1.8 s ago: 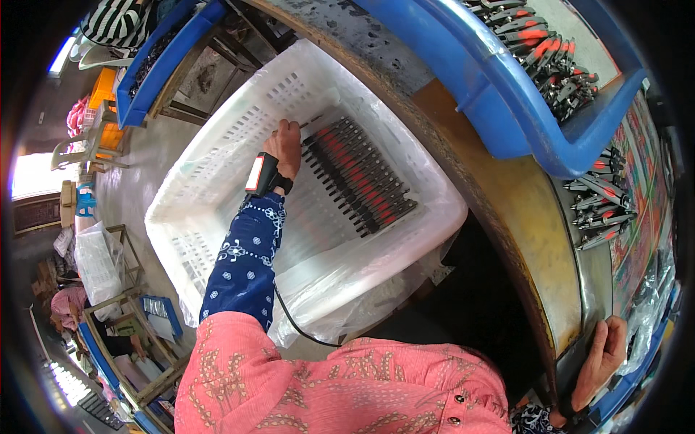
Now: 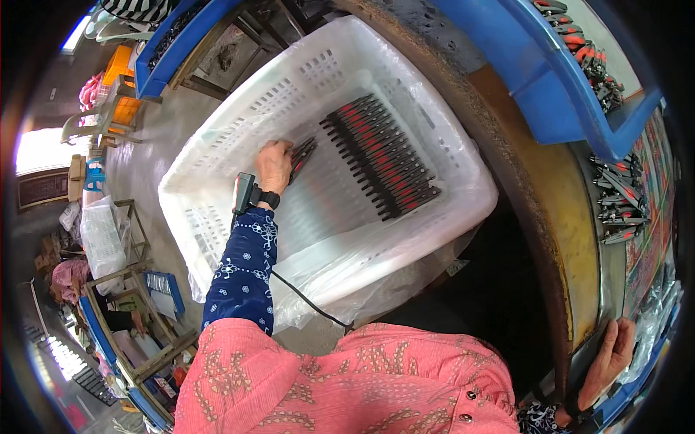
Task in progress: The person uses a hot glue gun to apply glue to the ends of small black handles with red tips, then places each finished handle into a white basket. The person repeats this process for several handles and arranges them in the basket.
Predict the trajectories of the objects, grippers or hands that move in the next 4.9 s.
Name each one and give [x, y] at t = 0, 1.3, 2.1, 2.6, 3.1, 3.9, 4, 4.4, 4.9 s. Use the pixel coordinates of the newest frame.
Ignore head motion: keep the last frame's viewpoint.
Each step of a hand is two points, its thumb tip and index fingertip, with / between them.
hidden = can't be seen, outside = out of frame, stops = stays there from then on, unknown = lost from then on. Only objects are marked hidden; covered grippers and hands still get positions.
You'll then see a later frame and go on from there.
black pliers with red-accented handles: [299, 149] [293, 152] [301, 139] [346, 102] stops
left hand: [287, 153]/[289, 144] [281, 161]/[282, 158] [295, 149]/[292, 142] [339, 109]/[337, 104] [336, 109]/[338, 103] [339, 117]/[344, 101] [339, 118]/[345, 101] [352, 118]/[345, 99] [377, 127]/[352, 100]

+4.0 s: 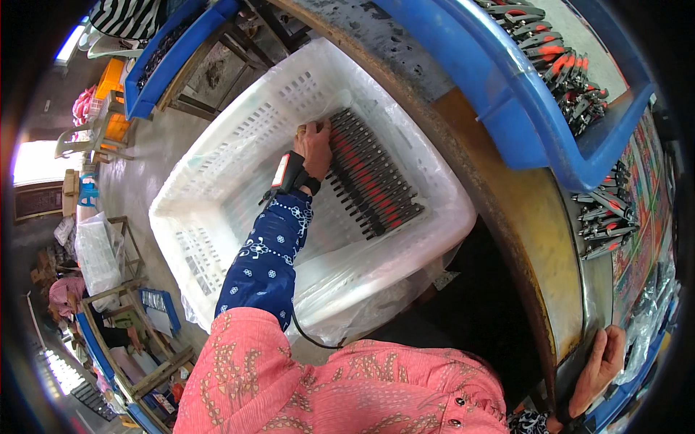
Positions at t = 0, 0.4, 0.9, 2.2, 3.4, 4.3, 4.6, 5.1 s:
black pliers with red-accented handles: [280, 182] [280, 182] [280, 182] [276, 187] [319, 116] [325, 112] stops
left hand: [323, 137]/[328, 120] [335, 137]/[328, 118] [360, 145]/[335, 119] [268, 186]/[269, 181] [310, 130]/[311, 121] [310, 132]/[312, 125] [311, 132]/[313, 125] [319, 135]/[325, 117]

